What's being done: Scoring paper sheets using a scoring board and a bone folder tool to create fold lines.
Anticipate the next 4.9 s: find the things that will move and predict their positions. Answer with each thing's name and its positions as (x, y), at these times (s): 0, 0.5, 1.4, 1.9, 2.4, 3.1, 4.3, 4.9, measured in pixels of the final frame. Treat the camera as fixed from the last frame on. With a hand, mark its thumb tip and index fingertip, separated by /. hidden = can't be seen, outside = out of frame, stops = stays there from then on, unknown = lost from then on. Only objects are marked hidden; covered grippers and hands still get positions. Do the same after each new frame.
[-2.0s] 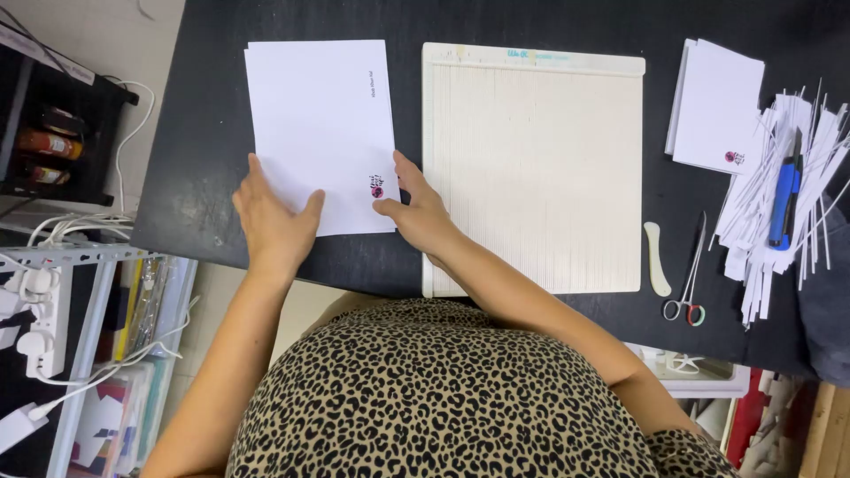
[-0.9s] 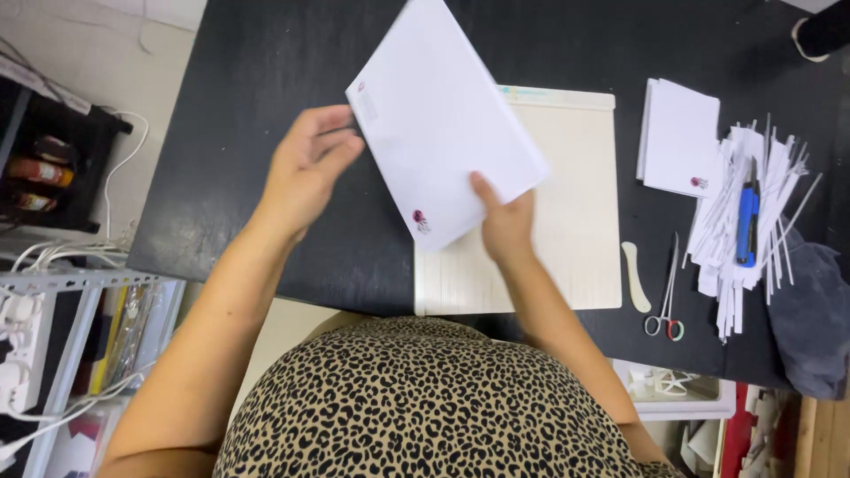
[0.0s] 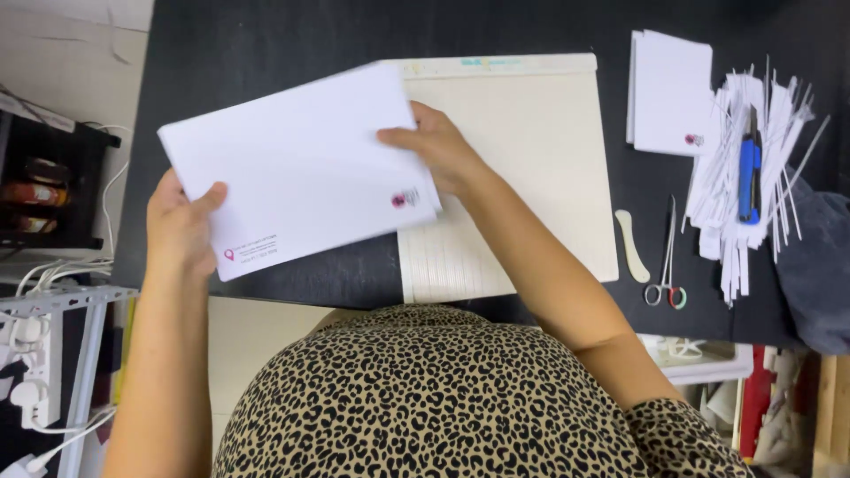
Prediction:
stack of white printed sheets: (303, 170) (245, 180) (256, 174) stops
white paper sheet with logo: hidden hidden (508, 150) (478, 164) (480, 135) (478, 119) (470, 117) (471, 118)
left hand: (224, 186)/(209, 167) (246, 248)/(155, 237) (398, 207)/(328, 141) (429, 246)/(460, 217) (447, 153)/(439, 130) (488, 171)/(516, 125) (495, 168)/(492, 109) (498, 168)/(493, 113)
right hand: (380, 139)/(378, 115) (332, 166)/(328, 100) (601, 220)/(575, 210) (554, 230)/(549, 206) (543, 172)/(544, 174) (532, 130)/(536, 125) (498, 154)/(496, 118) (499, 154)/(496, 116)

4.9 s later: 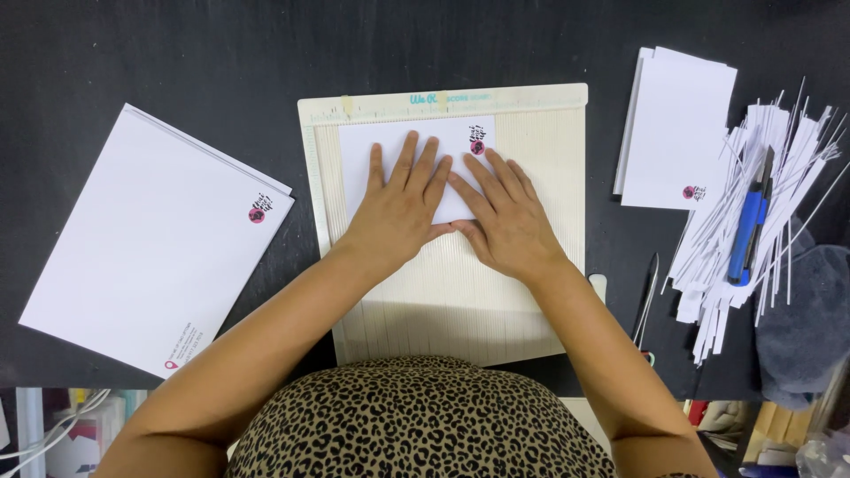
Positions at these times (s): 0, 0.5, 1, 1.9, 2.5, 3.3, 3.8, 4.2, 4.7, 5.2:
cream bone folder: (598, 295) (598, 295) (598, 295) (598, 295) (594, 273) (464, 219) (469, 233) (466, 219) (496, 214) (523, 221)
left hand: (452, 227)/(446, 159) (452, 227)/(447, 159) (458, 232)/(445, 165) (414, 193)/(441, 161) (415, 195)/(444, 162) (422, 205)/(442, 164) stops
right hand: (449, 223)/(446, 175) (450, 224)/(447, 175) (457, 228)/(453, 182) (558, 255)/(573, 220) (593, 291)/(587, 248) (473, 237)/(456, 215) (482, 250)/(463, 229) (474, 219)/(456, 218) (506, 218)/(489, 209) (538, 224)/(518, 215)

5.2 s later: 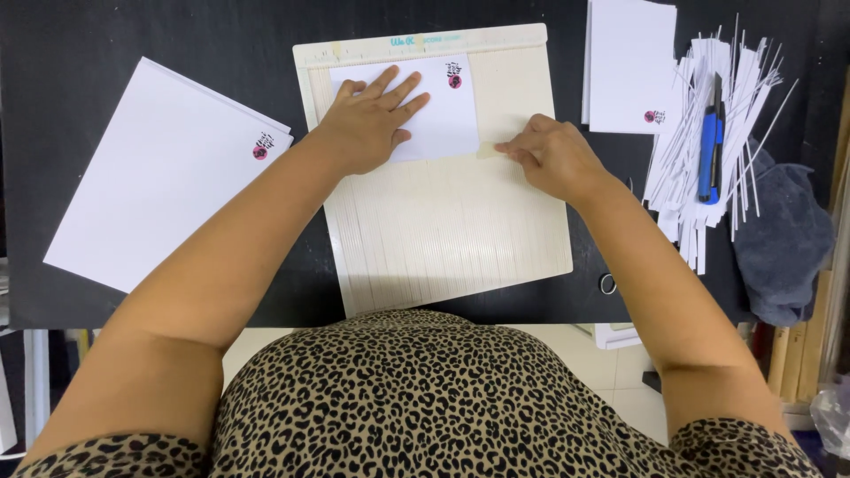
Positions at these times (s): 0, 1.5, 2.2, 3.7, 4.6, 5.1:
white paper sheet with logo: (404, 109) (395, 105) (392, 106) (407, 107) (440, 141) (632, 55)
cream bone folder: (502, 151) (438, 170) (369, 184) (413, 167) (557, 195) (557, 195)
left hand: (408, 129)/(424, 96) (403, 132)/(425, 96) (401, 131)/(423, 95) (358, 173)/(415, 104) (391, 167)/(418, 151) (186, 171)/(125, 132)
right hand: (516, 151)/(497, 145) (433, 189)/(450, 159) (366, 218)/(381, 172) (408, 161)/(420, 166) (544, 151)/(508, 159) (620, 118)/(644, 123)

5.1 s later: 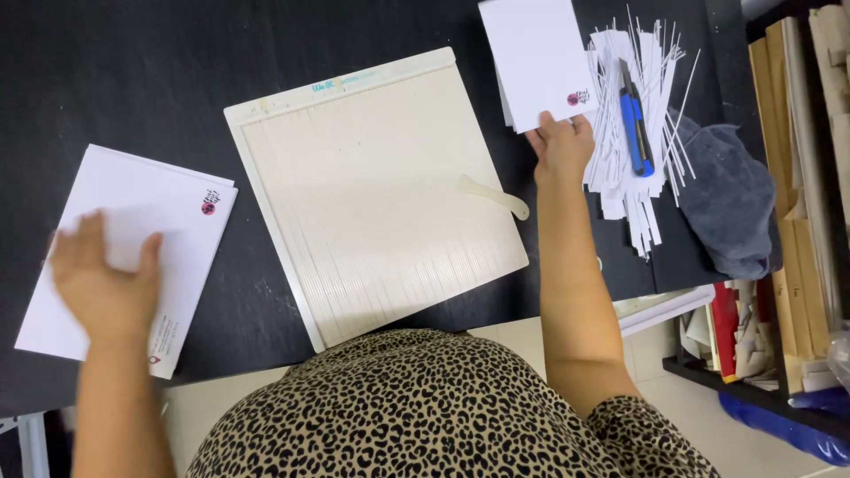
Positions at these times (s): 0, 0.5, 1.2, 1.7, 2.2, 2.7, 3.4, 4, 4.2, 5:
white paper sheet with logo: hidden (137, 257) (297, 192) (363, 192) (343, 167) (342, 164) (351, 155) stops
left hand: (155, 237)/(95, 213) (139, 274)/(36, 254) (165, 170)/(167, 180) (345, 265)/(342, 229) (338, 200)/(360, 182) (346, 198)/(362, 167) (367, 197)/(364, 150) stops
right hand: (545, 115)/(574, 115) (525, 145)/(543, 142) (386, 170)/(379, 114) (439, 228)/(417, 205) (384, 159)/(411, 126) (390, 192)/(366, 167) (386, 186)/(370, 151) stops

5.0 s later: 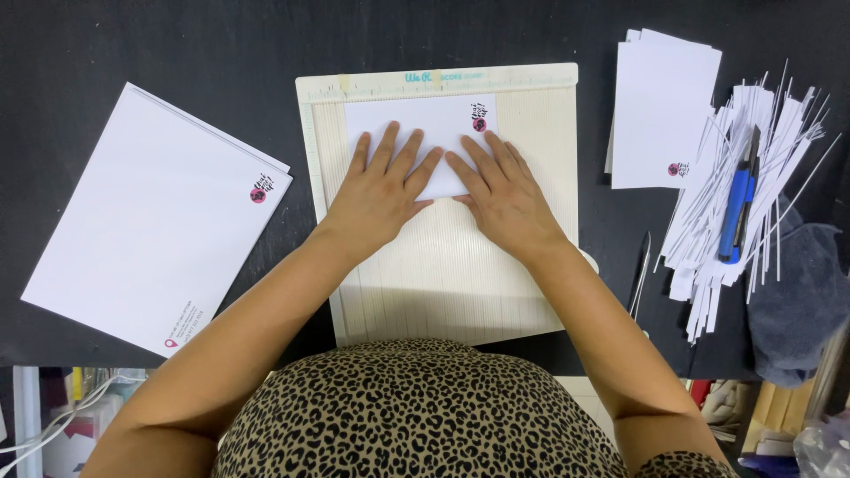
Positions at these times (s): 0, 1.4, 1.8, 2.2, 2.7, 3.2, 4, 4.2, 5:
cream bone folder: (584, 258) (584, 258) (584, 258) (569, 225) (551, 186) (470, 147) (502, 203) (523, 205) (444, 200)
left hand: (429, 201)/(438, 151) (423, 177)/(437, 145) (426, 183)/(440, 145) (425, 179)/(438, 143) (431, 171)/(443, 133) (431, 177)/(442, 134) (433, 181)/(444, 134) (432, 180)/(444, 133) (412, 170)/(447, 132)
right hand: (455, 194)/(448, 154) (419, 228)/(433, 168) (415, 246)/(437, 170) (557, 231)/(572, 200) (542, 180)/(542, 148) (474, 141)/(472, 111) (498, 197)/(499, 191) (519, 198)/(518, 196) (438, 229)/(451, 184)

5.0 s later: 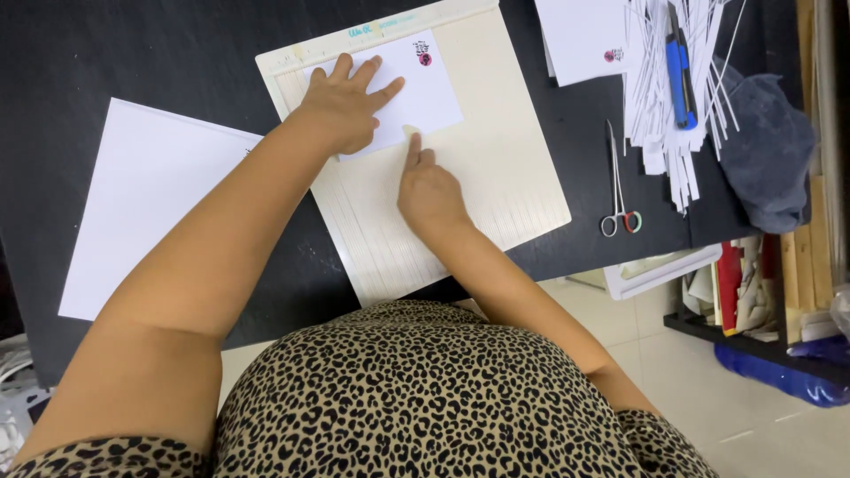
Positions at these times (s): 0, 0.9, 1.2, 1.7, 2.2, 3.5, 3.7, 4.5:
white paper sheet with logo: (384, 93) (382, 102) (383, 98) (388, 94) (394, 98) (595, 5) (586, 10) (586, 10)
white paper sheet with logo: hidden hidden hidden hidden hidden (177, 217) (170, 216) (413, 154)
cream bone folder: (414, 146) (358, 184) (370, 169) (442, 141) (467, 131) (565, 145) stops
left hand: (376, 121)/(398, 80) (344, 119)/(400, 86) (336, 171)/(395, 87) (365, 168)/(395, 85) (364, 165)/(400, 83) (208, 236)/(80, 200) (202, 235)/(85, 202) (326, 166)/(340, 161)
right hand: (420, 182)/(419, 136) (387, 210)/(365, 172) (366, 156)/(380, 158) (436, 137)/(450, 140) (452, 123)/(465, 129) (600, 60)/(608, 58) (596, 85)/(630, 74) (454, 150)/(457, 119)

